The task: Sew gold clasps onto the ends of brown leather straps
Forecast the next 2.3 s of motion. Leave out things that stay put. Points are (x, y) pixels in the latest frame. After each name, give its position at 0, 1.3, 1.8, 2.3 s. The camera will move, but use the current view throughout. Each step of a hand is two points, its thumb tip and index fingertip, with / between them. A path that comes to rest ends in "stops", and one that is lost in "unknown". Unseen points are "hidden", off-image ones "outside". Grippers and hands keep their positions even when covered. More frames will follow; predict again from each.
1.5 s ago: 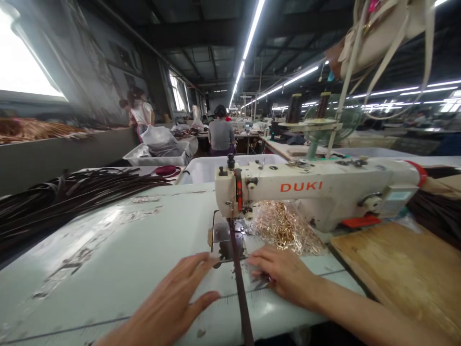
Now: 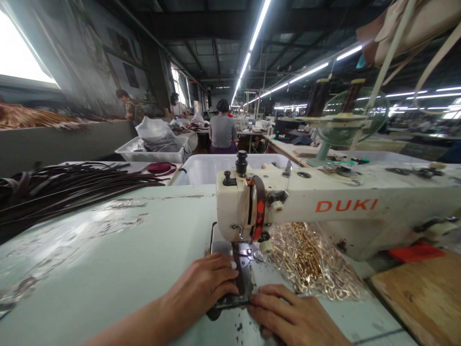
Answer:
brown leather strap with gold clasp: (238, 274) (201, 221) (200, 207) (204, 284)
left hand: (240, 287)/(245, 282) (218, 268)/(234, 250) (222, 261)/(234, 260) (221, 316)/(238, 259)
right hand: (264, 332)/(249, 310) (285, 335)/(248, 315) (287, 337)/(249, 316) (285, 339)/(251, 321)

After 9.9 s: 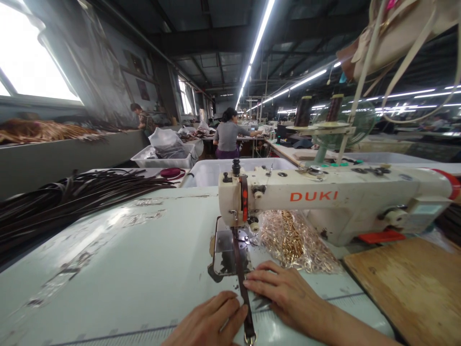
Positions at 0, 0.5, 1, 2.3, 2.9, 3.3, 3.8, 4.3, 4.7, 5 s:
brown leather strap with gold clasp: (241, 279) (239, 259) (236, 243) (186, 268) (177, 337) (180, 338) (177, 338) (187, 340) (156, 345) outside
thread snips: (262, 304) (262, 304) (262, 304) (268, 312) outside outside outside outside outside outside
right hand: (274, 298)/(244, 286) (275, 298)/(244, 283) (272, 295)/(247, 282) (259, 315)/(247, 300) outside outside outside outside outside outside

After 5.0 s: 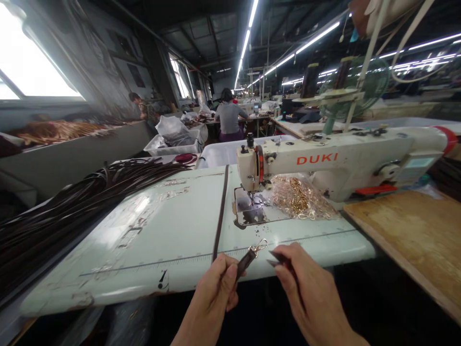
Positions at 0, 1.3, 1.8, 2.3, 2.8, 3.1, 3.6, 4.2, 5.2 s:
thread snips: (278, 259) (267, 265) (263, 267) (273, 262) (260, 264) (259, 267) (256, 265) (261, 265) (269, 261)
left hand: (236, 265)/(240, 283) (240, 269)/(250, 262) (248, 277)/(247, 269) (240, 267)/(245, 283) (237, 269)/(244, 264) (234, 270)/(245, 267) (235, 271)/(244, 287) (239, 271)/(246, 258) (234, 264)/(243, 254)
right hand: (281, 263)/(273, 253) (265, 273)/(263, 270) (260, 273)/(258, 270) (267, 264)/(261, 262) (259, 271)/(257, 266) (259, 274)/(256, 271) (258, 270)/(255, 270) (260, 271)/(258, 263) (265, 268)/(260, 262)

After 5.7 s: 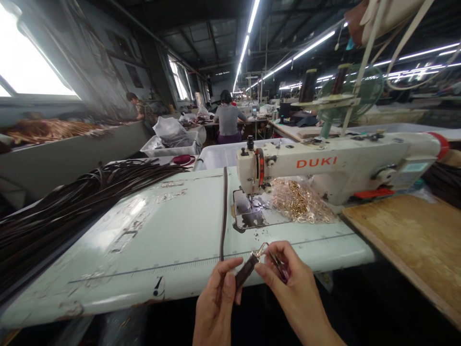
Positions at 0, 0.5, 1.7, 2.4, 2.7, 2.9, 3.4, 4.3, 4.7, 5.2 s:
brown leather strap with gold clasp: (222, 250) (221, 251) (222, 255) (221, 254) (221, 254) (221, 254) (228, 257) (231, 254) (231, 256) (241, 258)
thread snips: (279, 266) (298, 283) (277, 315) (293, 300) (293, 279) (311, 316) (286, 292) (278, 282) (272, 282) (290, 273)
left hand: (233, 271)/(239, 263) (236, 273)/(240, 280) (242, 281)/(246, 284) (236, 278)/(239, 284) (239, 281)/(241, 282) (242, 283)/(241, 280) (247, 288)/(252, 276) (247, 280)/(250, 276) (247, 286)/(251, 281) (252, 274)/(261, 296)
right hand: (256, 265)/(266, 259) (277, 272)/(278, 272) (268, 304)/(258, 301) (272, 303)/(278, 311) (278, 277)/(279, 289) (277, 310)/(282, 324) (268, 286)/(263, 290) (274, 288)/(278, 274) (274, 288)/(275, 277) (270, 284)/(268, 260)

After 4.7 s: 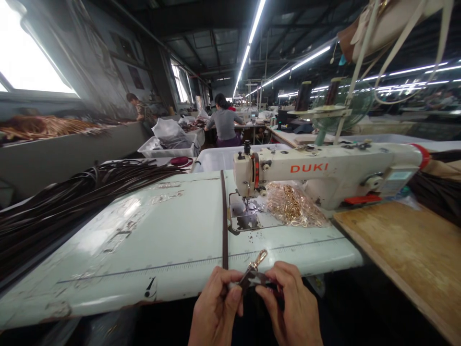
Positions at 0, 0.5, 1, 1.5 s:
brown leather strap with gold clasp: (225, 256) (234, 258) (228, 256) (230, 254)
thread snips: (264, 282) (281, 272) (271, 247) (269, 276)
left hand: (240, 284)/(243, 281) (244, 273)/(253, 295) (248, 276)/(253, 276) (249, 275)/(250, 275)
right hand: (265, 287)/(266, 277) (261, 282)/(260, 260) (250, 249)/(255, 257) (266, 281)/(264, 273)

